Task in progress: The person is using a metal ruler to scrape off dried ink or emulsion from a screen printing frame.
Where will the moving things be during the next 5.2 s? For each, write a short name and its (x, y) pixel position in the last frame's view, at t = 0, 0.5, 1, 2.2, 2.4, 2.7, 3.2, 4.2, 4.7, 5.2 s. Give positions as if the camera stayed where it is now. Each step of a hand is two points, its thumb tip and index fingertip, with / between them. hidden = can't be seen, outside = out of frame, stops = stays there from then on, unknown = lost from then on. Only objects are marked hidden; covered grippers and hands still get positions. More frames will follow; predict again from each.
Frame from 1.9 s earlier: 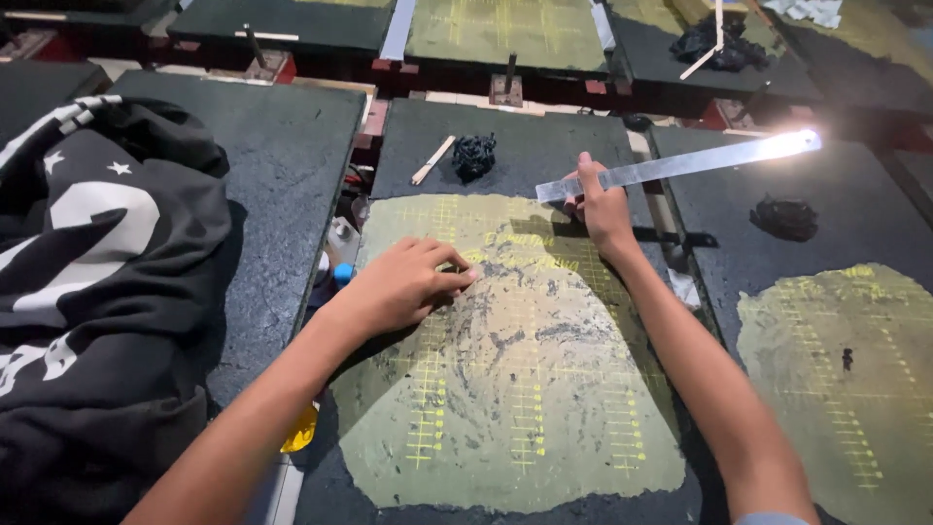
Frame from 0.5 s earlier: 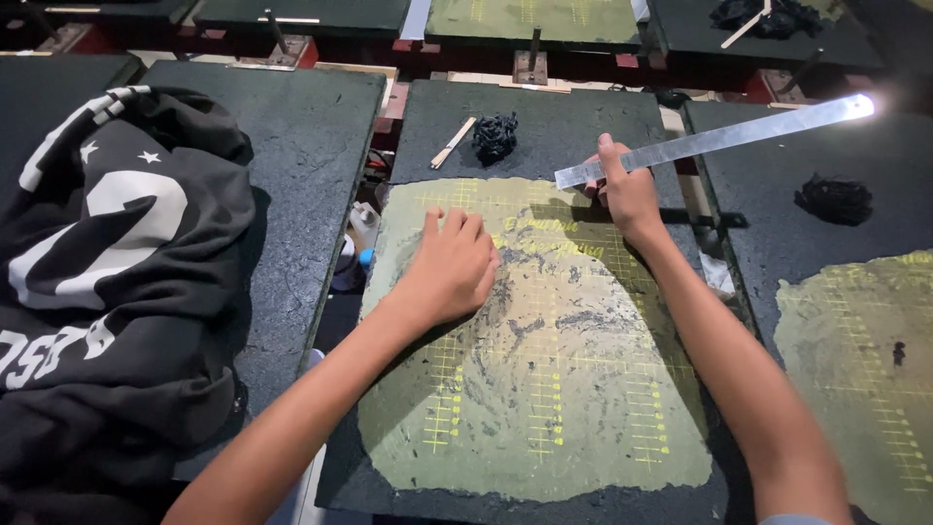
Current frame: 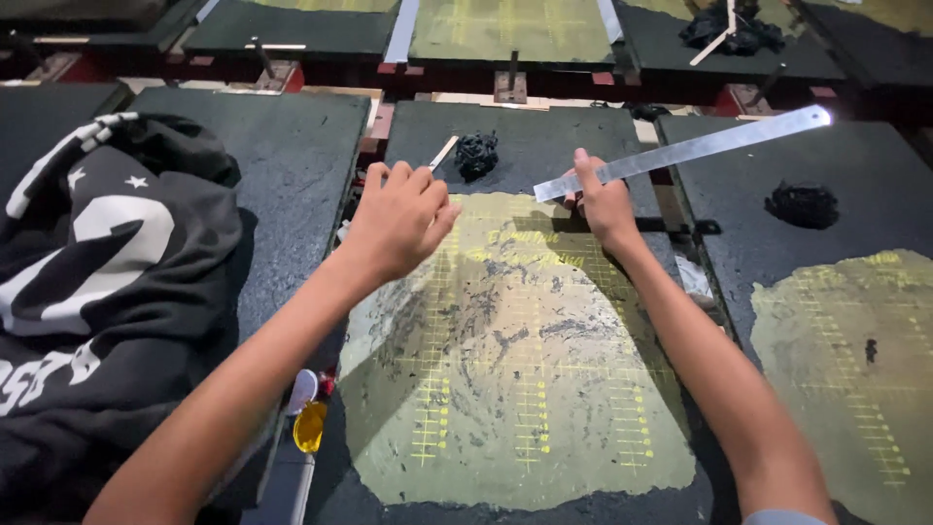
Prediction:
black clump of dried ink: (475, 155) (475, 155) (496, 144) (502, 188) (516, 190) (531, 217) (512, 203) (507, 209) stops
left hand: (454, 209)/(432, 209) (499, 149)/(491, 145) (519, 161)/(502, 137) (514, 150)/(517, 194) (524, 194)/(528, 147) (535, 236)/(537, 211) (525, 205)/(530, 185) (519, 223)/(515, 214) (519, 216)/(509, 212) (524, 227)/(522, 209)
right hand: (578, 152)/(565, 181) (583, 152)/(570, 182) (580, 157)/(568, 183) (588, 153)/(573, 181) (594, 148)/(576, 178) (608, 141)/(589, 176) stops

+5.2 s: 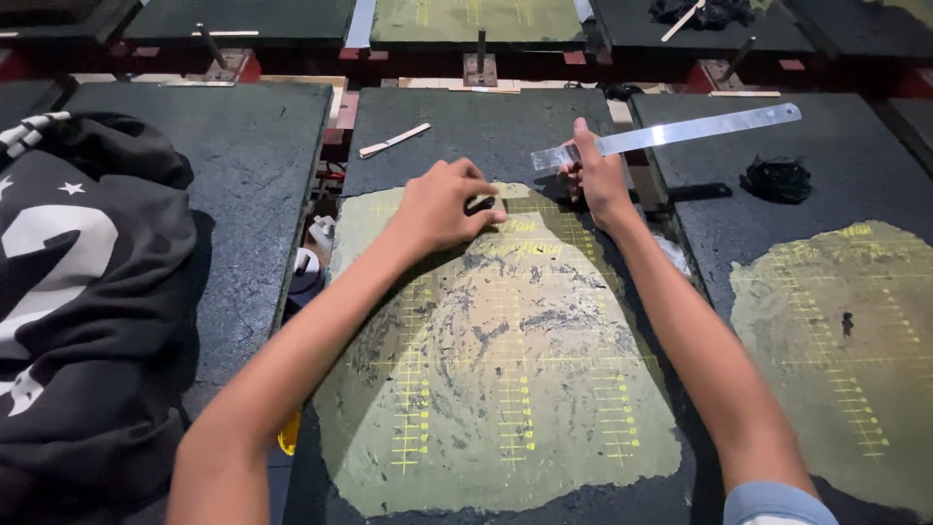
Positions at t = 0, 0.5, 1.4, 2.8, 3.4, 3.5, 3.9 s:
long metal ruler: (666, 134) (665, 132) (661, 133) (667, 134) (548, 238) (532, 247) (456, 286)
black clump of dried ink: (477, 203) (412, 174) (431, 186) (387, 122) stops
left hand: (497, 215)/(494, 196) (409, 142)/(405, 148) (453, 145)/(453, 186) (398, 127)/(364, 41) (378, 190)/(381, 185) (367, 190)/(368, 179) (380, 182)/(367, 183)
right hand: (577, 120)/(563, 156) (576, 121)/(563, 155) (573, 123)/(559, 155) (579, 119)/(560, 143) (452, 182)/(466, 174) (440, 186)/(440, 183) (436, 207)/(444, 211)

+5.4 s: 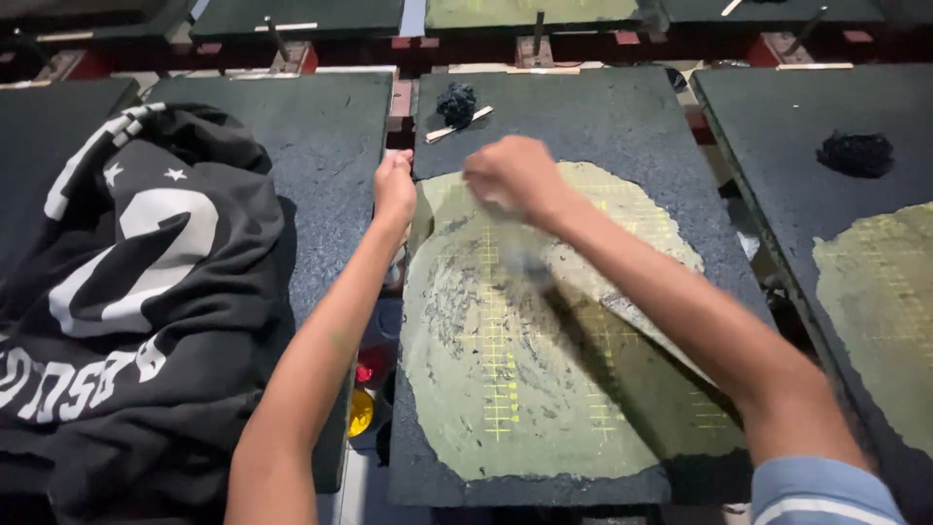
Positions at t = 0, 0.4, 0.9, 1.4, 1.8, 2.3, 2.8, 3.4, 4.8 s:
long metal ruler: (510, 233) (443, 264) (393, 281) (404, 298) (378, 225) (442, 243) (414, 294) (472, 202) (461, 214)
left hand: (401, 162)/(411, 153) (356, 139)/(381, 149) (346, 142)/(370, 149) (340, 139)/(361, 149) (345, 132)/(374, 154) (343, 138)/(374, 155) (344, 134)/(376, 151) (341, 140)/(392, 167) (340, 144)/(384, 167)
right hand: (472, 183)/(480, 185) (432, 196)/(443, 198) (415, 191)/(421, 197) (423, 196)/(425, 202) (431, 200)/(430, 200) (427, 192)/(432, 200) (416, 195)/(422, 199) (422, 183)/(415, 183) (428, 171)/(436, 177)

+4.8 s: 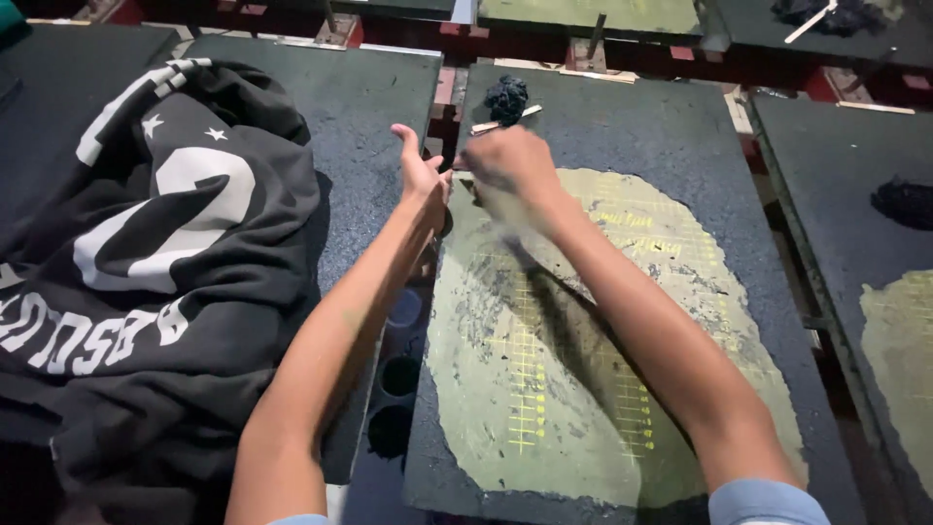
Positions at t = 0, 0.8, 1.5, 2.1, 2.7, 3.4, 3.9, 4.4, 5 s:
long metal ruler: (503, 209) (490, 203) outside (527, 316) (668, 445) (833, 484) (842, 476) (846, 474) (845, 489)
left hand: (389, 121)/(424, 150) (402, 110)/(418, 120) (600, 232)/(594, 210) (720, 320)/(690, 316) (720, 342)/(748, 318) (744, 348)/(737, 322) (752, 353)/(744, 319) (756, 363)/(753, 313) (754, 361)/(757, 309)
right hand: (476, 161)/(481, 167) (479, 177)/(478, 180) (882, 431)/(878, 426) (676, 316)/(681, 283) (733, 309)/(732, 317) (788, 321)/(779, 314) (785, 314)/(774, 313) (766, 319)/(761, 321) (769, 310)/(772, 320)

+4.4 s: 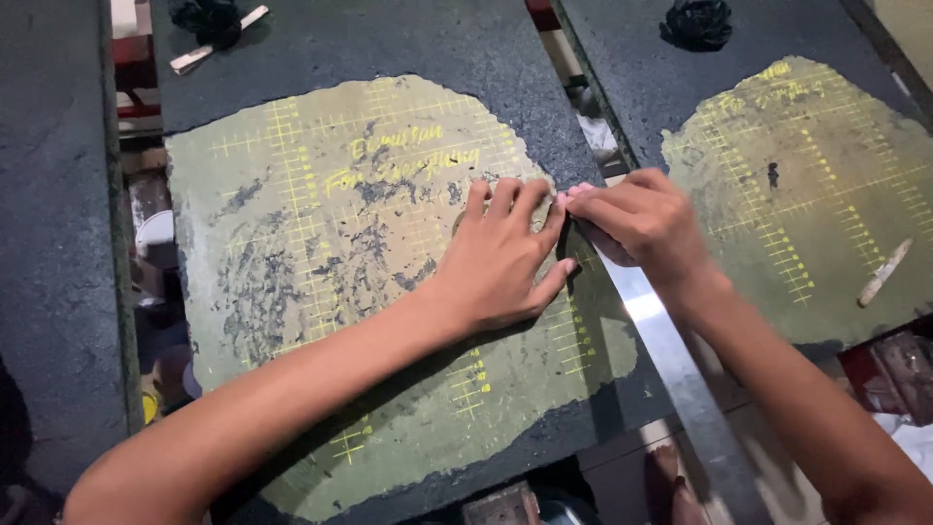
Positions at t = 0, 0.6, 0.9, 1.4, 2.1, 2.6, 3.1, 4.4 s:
long metal ruler: (663, 343) (665, 356) (743, 338) (744, 348) (707, 359) (683, 357) (720, 365) (698, 85)
left hand: (568, 263)/(558, 208) (567, 261)/(562, 201) (550, 241)/(562, 190) (587, 248)/(623, 182) (576, 199)/(587, 198) (561, 196)/(580, 196) (594, 195)/(613, 196) (610, 186)/(630, 170)
right hand: (572, 208)/(569, 212) (573, 197)/(578, 208) (591, 194)/(591, 204) (589, 194)/(601, 195) (596, 184)/(611, 209) (595, 170)/(611, 210) (591, 178)/(605, 202) (589, 192)/(628, 201)

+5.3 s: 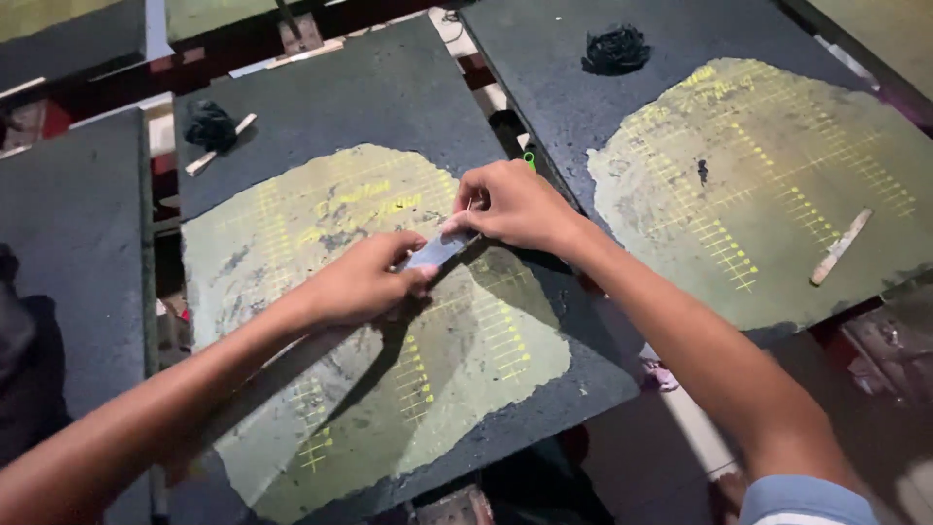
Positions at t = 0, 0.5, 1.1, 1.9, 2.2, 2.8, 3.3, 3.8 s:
long metal ruler: (313, 347) (299, 292) (278, 262) (296, 273) (296, 275) (295, 280) (334, 294) (302, 308)
left hand: (430, 275)/(434, 269) (444, 271)/(394, 249) (452, 256)/(467, 204) (485, 244)/(483, 203) (485, 253)/(490, 211) (493, 243)/(488, 201) (511, 258)/(510, 214) (488, 267)/(498, 226)
right hand: (446, 223)/(456, 217) (435, 222)/(450, 215) (525, 88)/(542, 102) (530, 83)/(558, 100) (535, 102)/(557, 116) (527, 118)/(551, 125) (534, 108)/(556, 112) (533, 121)/(553, 127)

